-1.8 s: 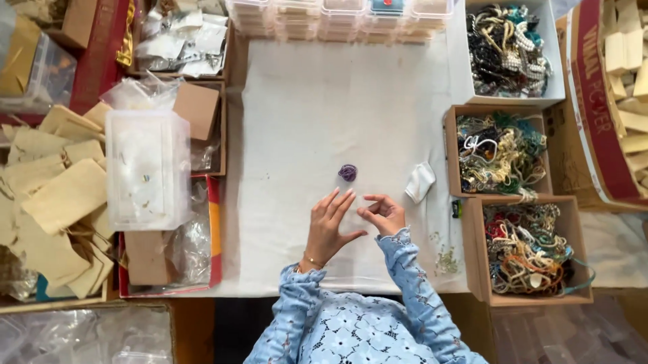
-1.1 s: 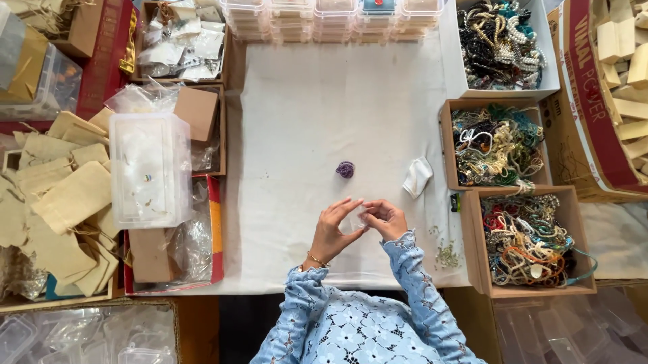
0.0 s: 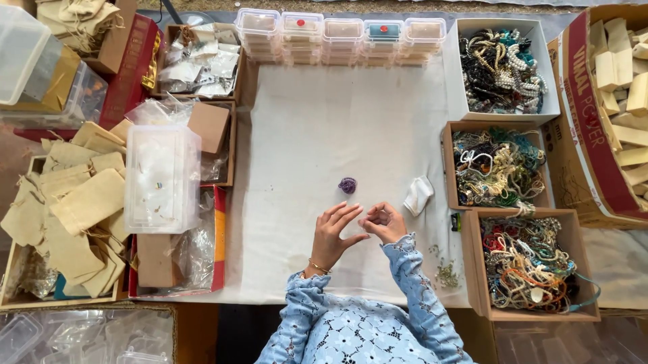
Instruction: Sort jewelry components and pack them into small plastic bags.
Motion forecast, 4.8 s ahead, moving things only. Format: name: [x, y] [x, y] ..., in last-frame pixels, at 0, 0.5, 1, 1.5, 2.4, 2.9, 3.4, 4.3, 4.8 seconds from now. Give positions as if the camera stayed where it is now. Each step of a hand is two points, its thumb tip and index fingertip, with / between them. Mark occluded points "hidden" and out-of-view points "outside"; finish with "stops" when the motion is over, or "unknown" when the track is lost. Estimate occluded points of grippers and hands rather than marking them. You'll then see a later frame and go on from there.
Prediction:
purple bead coil: [347, 185] [347, 185] [347, 185] [347, 185] [347, 185] [352, 187] [355, 213] [376, 204] [376, 204]
small clear plastic bag: [360, 223] [357, 223] [357, 224] [354, 225] [341, 208] [325, 199] [331, 204] [355, 203] [361, 205]
left hand: [367, 238]/[360, 209] [363, 237]/[358, 204] [365, 240]/[354, 206] [361, 235]/[355, 207] [346, 223]/[337, 198] [333, 210]/[322, 188] [339, 216]/[327, 192] [364, 220]/[351, 192] [367, 216]/[354, 187]
right hand: [363, 222]/[371, 214] [359, 223]/[367, 215] [360, 225]/[362, 219] [364, 220]/[357, 221] [357, 201]/[351, 201] [352, 196]/[349, 179] [355, 215]/[354, 211] [372, 208]/[368, 200] [376, 210]/[373, 200]

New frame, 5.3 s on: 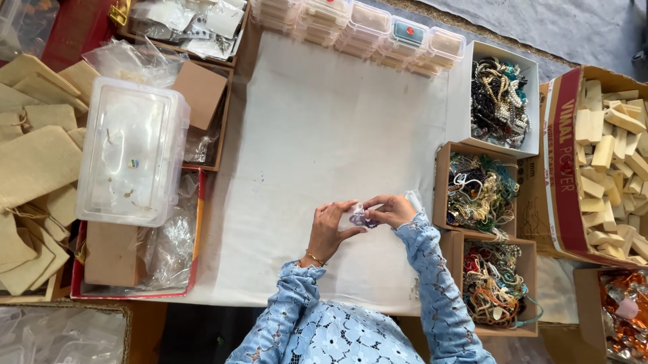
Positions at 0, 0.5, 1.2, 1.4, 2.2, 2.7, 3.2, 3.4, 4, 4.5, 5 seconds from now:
purple bead coil: [364, 216] [361, 215] [353, 215] [352, 216] [359, 216] [355, 217] [349, 224] [349, 223] [358, 218] [360, 217] [362, 216]
small clear plastic bag: [356, 216] [356, 215] [348, 215] [349, 217] [358, 215] [355, 216] [350, 220] [350, 221] [359, 217] [387, 196] [364, 215]
left hand: [364, 232]/[355, 202] [364, 231]/[353, 200] [365, 227]/[352, 201] [361, 226]/[351, 201] [349, 212]/[350, 206] [348, 212]/[349, 208] [345, 211]/[346, 209] [345, 212]/[347, 209] [337, 209]/[337, 196] [281, 227]/[284, 219] [302, 220]/[306, 213]
right hand: [367, 214]/[363, 207] [374, 216]/[367, 195] [362, 220]/[365, 207] [354, 225]/[360, 208] [363, 224]/[370, 209] [362, 221]/[363, 211] [357, 225]/[361, 218] [353, 229]/[361, 219] [363, 221]/[364, 210] [382, 203]/[385, 200] [368, 217]/[367, 211]

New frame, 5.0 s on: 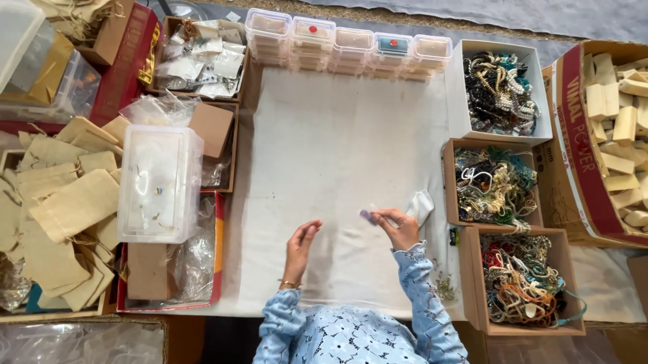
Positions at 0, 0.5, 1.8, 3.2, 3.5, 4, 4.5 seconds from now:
purple bead coil: [370, 216] [354, 234] [361, 217] [354, 233] [356, 233] [350, 239] [354, 236]
small clear plastic bag: [372, 216] [355, 227] [358, 215] [355, 228] [356, 228] [349, 234] [354, 235]
left hand: [313, 228]/[317, 221] [354, 225]/[354, 222] [349, 232]/[338, 209] [347, 226]/[348, 223] [349, 226]/[349, 222] [344, 232]/[344, 228] [346, 227]/[350, 223]
right hand: [376, 217]/[375, 212] [364, 222]/[363, 214] [370, 219]/[373, 212] [365, 225]/[363, 222] [366, 222]/[365, 220] [360, 235]/[359, 225] [368, 237]/[365, 230]

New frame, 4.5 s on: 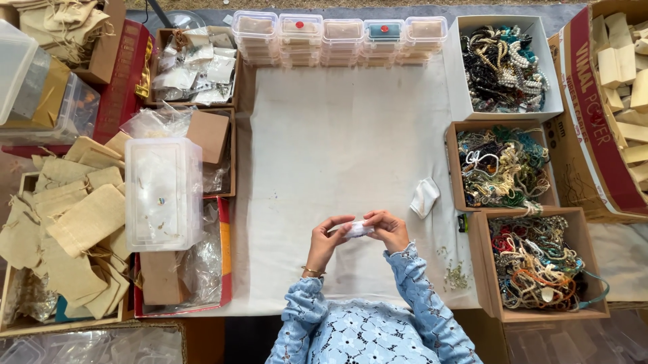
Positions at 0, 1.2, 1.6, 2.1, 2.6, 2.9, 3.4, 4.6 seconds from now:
purple bead coil: [356, 231] [355, 226] [356, 226] [347, 214] [329, 186] [329, 185] [334, 184] [364, 229]
small clear plastic bag: [356, 230] [355, 225] [356, 226] [348, 214] [330, 186] [331, 184] [335, 184] [365, 225]
left hand: [346, 223]/[350, 218] [353, 227]/[349, 223] [350, 225]/[349, 218] [339, 214]/[339, 209] [329, 190]/[323, 182] [332, 192]/[326, 182] [340, 190]/[338, 177] [363, 242]/[364, 231]
right hand: [371, 230]/[367, 224] [364, 221]/[361, 215] [363, 219]/[362, 207] [369, 215]/[371, 204] [368, 223]/[372, 208] [369, 223]/[372, 207] [368, 224]/[371, 208] [370, 223]/[372, 214]

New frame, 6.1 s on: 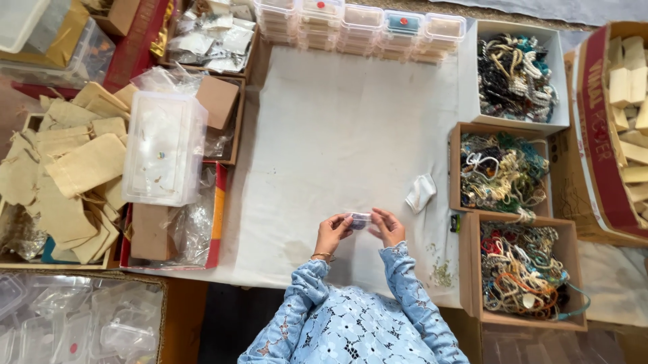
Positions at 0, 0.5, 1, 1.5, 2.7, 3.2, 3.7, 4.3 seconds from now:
purple bead coil: [357, 222] [315, 156] [317, 153] [308, 155] stops
small clear plastic bag: [358, 220] [315, 155] [317, 152] [308, 156] stops
small clear plastic box with red sticker: hidden hidden hidden hidden outside outside [13, 357] [100, 249]
left hand: [350, 217]/[352, 214] [316, 162]/[318, 154] [327, 178]/[320, 153] [304, 241]/[291, 218] [120, 331]/[103, 339] [62, 342]/[47, 340] [40, 346]/[23, 343] [128, 270]/[100, 266]
right hand: [376, 215]/[374, 208] [381, 208]/[384, 207] [380, 205]/[384, 203] [378, 208]/[381, 207] [393, 196]/[395, 196] unknown

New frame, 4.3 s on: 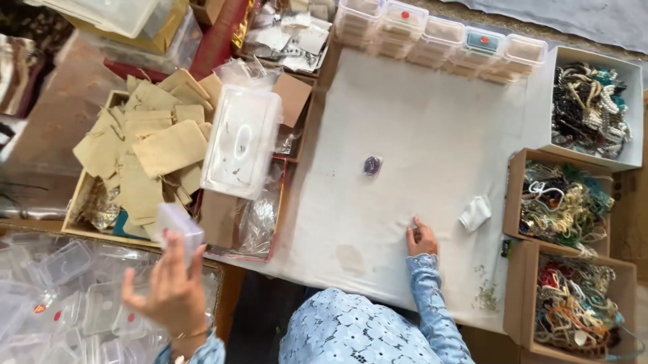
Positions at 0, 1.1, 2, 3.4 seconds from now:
small clear plastic box with red sticker: [179, 229] [125, 266] stops
beige drawstring pouch: [142, 194] [142, 194] [176, 193] [398, 220]
left hand: [199, 252]/[174, 243] [151, 193]/[136, 187] [157, 190]/[140, 178] [399, 235]/[392, 211]
right hand: [411, 228]/[418, 218] [424, 210]/[430, 204] [411, 220]/[419, 212] [395, 222]/[401, 225]

